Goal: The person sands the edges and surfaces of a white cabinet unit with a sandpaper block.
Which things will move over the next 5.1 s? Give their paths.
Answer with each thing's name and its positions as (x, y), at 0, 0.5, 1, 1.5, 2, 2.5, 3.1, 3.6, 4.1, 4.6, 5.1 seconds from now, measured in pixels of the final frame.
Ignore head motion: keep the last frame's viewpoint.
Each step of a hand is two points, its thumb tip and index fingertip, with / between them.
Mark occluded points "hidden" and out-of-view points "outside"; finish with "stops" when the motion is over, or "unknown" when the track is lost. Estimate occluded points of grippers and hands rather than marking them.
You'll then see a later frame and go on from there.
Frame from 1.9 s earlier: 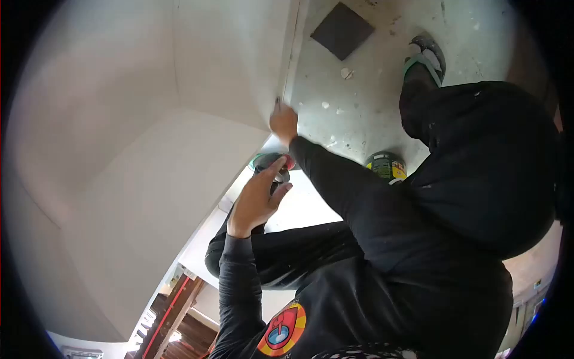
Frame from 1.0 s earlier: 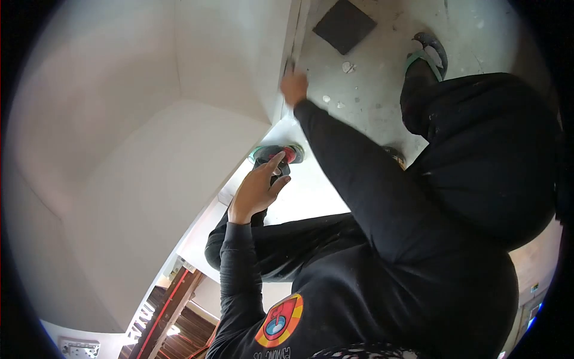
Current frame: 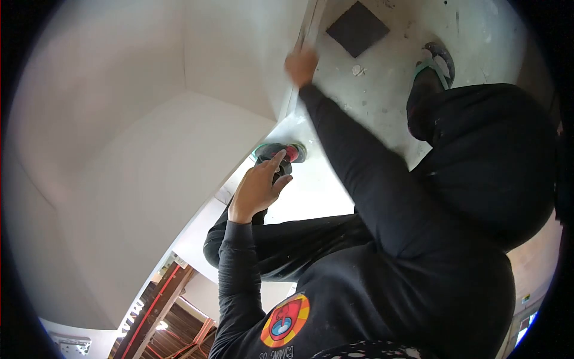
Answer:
worn grey folded sandpaper: (300, 43) (311, 14) (308, 15) (309, 26) (293, 78) (308, 26) outside outside (317, 6) hidden hidden
right hand: (289, 52)/(298, 39) (307, 36)/(309, 28) (306, 24)/(308, 15) (312, 14)/(315, 9) (293, 81)/(291, 84) outside outside outside (318, 2)/(318, 1) outside outside

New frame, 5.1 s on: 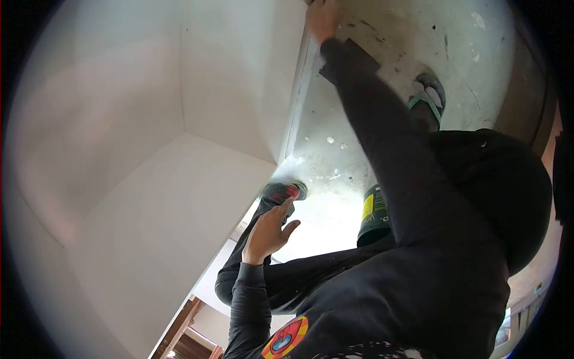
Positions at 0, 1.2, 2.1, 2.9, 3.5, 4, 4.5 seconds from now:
worn grey folded sandpaper: hidden hidden (295, 91) hidden hidden (301, 98) (288, 132)
left hand: (298, 222)/(290, 198) (299, 224)/(290, 199) (302, 224)/(295, 197) (300, 228)/(291, 205) (304, 233)/(295, 208) (308, 232)/(297, 224) (303, 231)/(295, 224)
right hand: outside outside (294, 94)/(296, 84) (306, 31)/(311, 24) (300, 57)/(313, 45) (289, 108)/(298, 94) (281, 131)/(290, 124)

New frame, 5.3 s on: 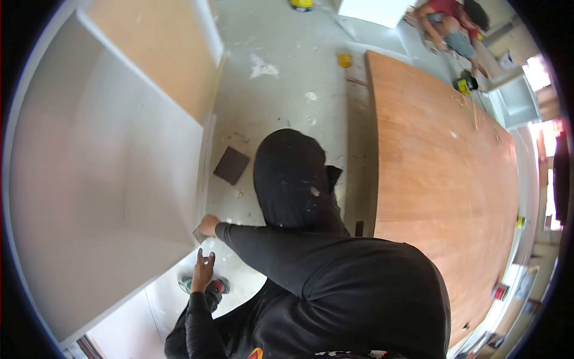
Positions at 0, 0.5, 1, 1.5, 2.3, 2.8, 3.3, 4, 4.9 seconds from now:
worn grey folded sandpaper: (200, 234) (185, 235) (203, 238) (212, 243) (221, 251) stops
left hand: (210, 254)/(201, 250) (195, 237)/(193, 232) (204, 240)/(205, 241) (214, 247)/(207, 234) (220, 254)/(220, 246) stops
right hand: (201, 233)/(204, 232) (189, 236)/(194, 244) (194, 223)/(194, 219) (173, 175)/(178, 164) (170, 181)/(175, 169) (172, 182)/(177, 170) stops

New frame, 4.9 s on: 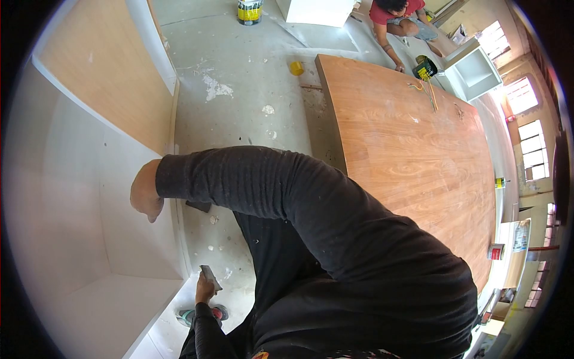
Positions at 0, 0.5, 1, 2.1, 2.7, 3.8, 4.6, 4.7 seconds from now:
worn grey folded sandpaper: (211, 277) (212, 277) (211, 278) (212, 280) (211, 280) (214, 270) (191, 242) (188, 229)
left hand: (209, 280)/(207, 270) (211, 280)/(209, 272) (211, 279)/(207, 271) (214, 283)/(203, 267) (210, 281)/(211, 275) (215, 274)/(209, 267) (189, 265)/(177, 271) (187, 273)/(178, 274)
right hand: (152, 220)/(154, 206) (152, 220)/(156, 206) (153, 221)/(152, 206) (156, 230)/(156, 217) (156, 230)/(154, 217) (162, 223)/(149, 211) (175, 263)/(176, 257) (170, 257)/(171, 252)

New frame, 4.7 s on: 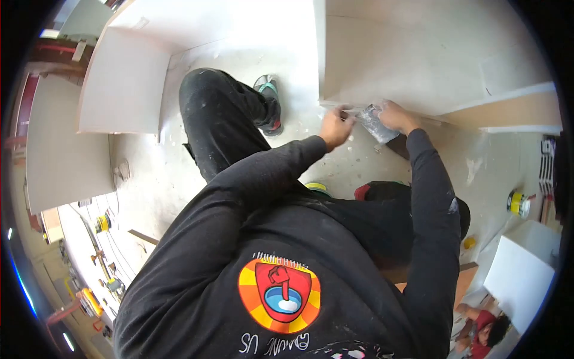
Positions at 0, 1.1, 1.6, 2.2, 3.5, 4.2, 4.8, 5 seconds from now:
worn grey folded sandpaper: (378, 125) (403, 140) (403, 140) (403, 140) hidden hidden hidden hidden
left hand: (352, 120)/(348, 107) (336, 169)/(327, 164) (403, 168)/(398, 166) (322, 122)/(323, 122) (131, 284)/(134, 288) (122, 274)/(124, 277) (98, 275)/(101, 277) (109, 275)/(109, 276)
right hand: (373, 108)/(374, 108) (429, 101)/(434, 101) (427, 111)/(425, 111) (527, 123)/(525, 115) (113, 48)/(113, 55) (48, 200)/(52, 195) (55, 254)/(56, 249) (63, 266)/(66, 267)

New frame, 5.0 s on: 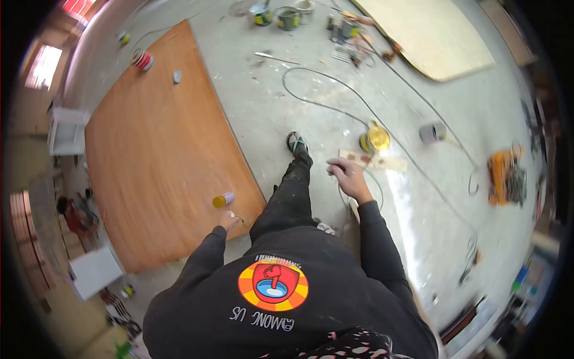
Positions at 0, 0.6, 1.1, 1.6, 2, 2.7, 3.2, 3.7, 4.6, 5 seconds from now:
dark olive sandpaper sheet: (343, 53) (343, 53) (343, 53) (343, 53) (342, 55) (305, 47) (262, 173) (243, 268) (242, 323) (208, 324)
left hand: (238, 218)/(236, 219) (246, 91)/(246, 88) (289, 77)/(287, 81) (303, 39)/(302, 44) (302, 46)/(302, 52) (323, 84)/(322, 93) (276, 170)/(270, 174) (252, 280)/(248, 282) (238, 330)/(234, 331) (208, 331)/(206, 330)
right hand: (334, 168)/(329, 164) (374, 81)/(373, 82) (346, 62)/(349, 64) (344, 53)/(345, 53) (346, 57)/(347, 58) (303, 42)/(303, 42) (257, 147)/(256, 151) (230, 261)/(232, 260) (237, 323)/(236, 321) (202, 329)/(199, 325)

